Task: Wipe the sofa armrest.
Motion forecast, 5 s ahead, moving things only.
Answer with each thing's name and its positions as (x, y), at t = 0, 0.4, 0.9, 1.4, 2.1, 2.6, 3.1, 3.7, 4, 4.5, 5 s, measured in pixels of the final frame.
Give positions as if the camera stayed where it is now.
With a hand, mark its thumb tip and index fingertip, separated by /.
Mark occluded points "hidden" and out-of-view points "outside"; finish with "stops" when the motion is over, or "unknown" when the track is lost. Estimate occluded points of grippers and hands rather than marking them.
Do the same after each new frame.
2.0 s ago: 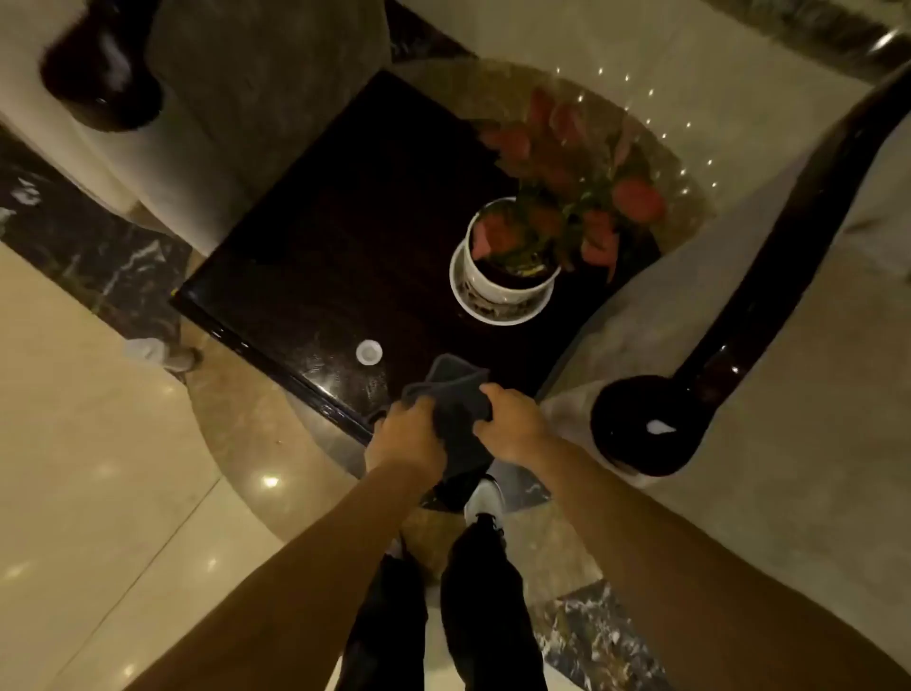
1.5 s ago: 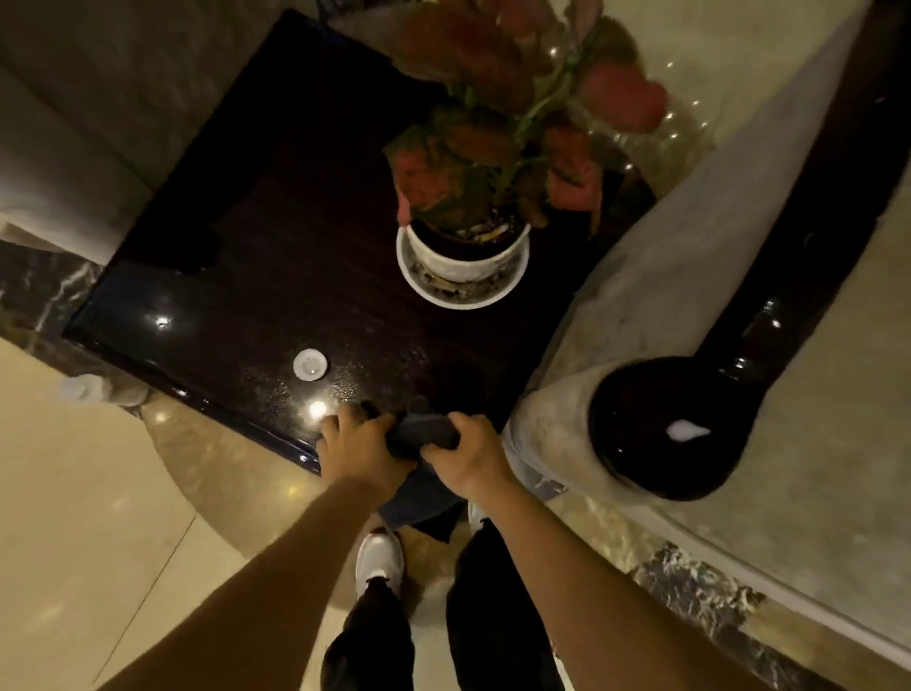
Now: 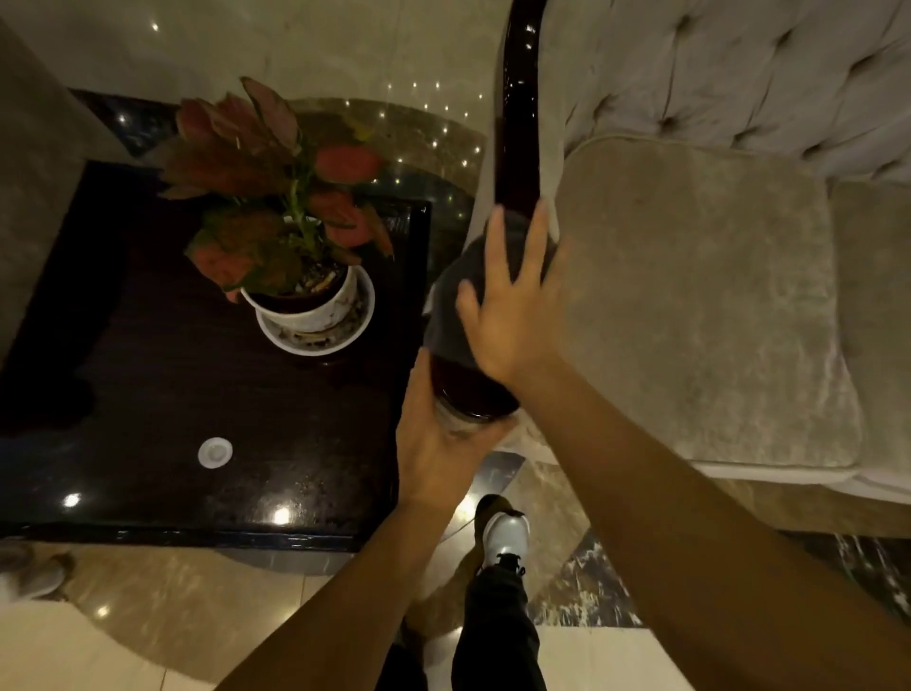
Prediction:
dark gray cloth: (481, 292) (489, 312) (507, 66) outside outside outside outside outside outside outside outside
left hand: (504, 434)/(455, 365) (520, 399)/(458, 323) (562, 155)/(502, 131) outside outside outside outside outside outside outside outside
right hand: (459, 283)/(498, 217) (470, 298)/(525, 243) (478, 80)/outside outside outside outside outside outside outside outside outside

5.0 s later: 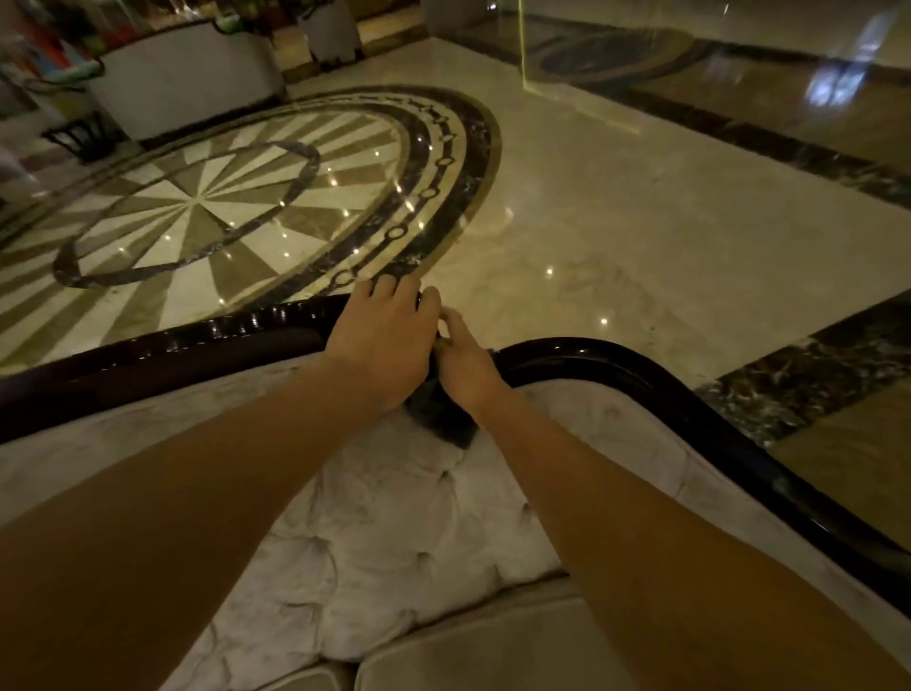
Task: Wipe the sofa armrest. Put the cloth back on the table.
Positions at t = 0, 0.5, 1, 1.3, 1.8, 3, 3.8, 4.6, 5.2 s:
dark gray cloth: (441, 399) (528, 370) (727, 459) (886, 565) outside outside outside hidden hidden
left hand: (422, 334)/(428, 292) (497, 381)/(467, 376) (623, 375)/(606, 347) (836, 507)/(793, 490) outside outside outside unknown
right hand: (432, 345)/(429, 323) (506, 353)/(517, 342) (736, 430)/(732, 420) (877, 536)/(878, 535) outside outside outside unknown

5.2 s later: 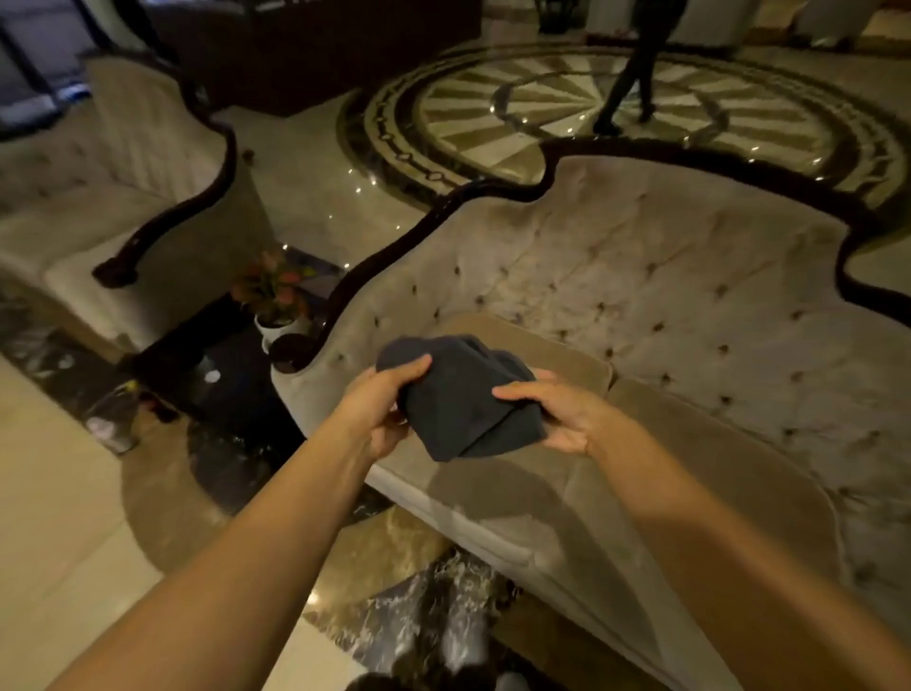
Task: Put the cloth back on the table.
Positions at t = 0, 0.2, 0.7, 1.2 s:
dark gray cloth: (461, 396) (384, 424) (217, 436) (221, 392)
left hand: (433, 357)/(421, 358) (353, 397)/(361, 401) (182, 406)/(195, 401) (196, 391)/(193, 390)
right hand: (487, 389)/(480, 366) (402, 399)/(391, 404) (212, 412)/(221, 432) (237, 395)/(238, 387)

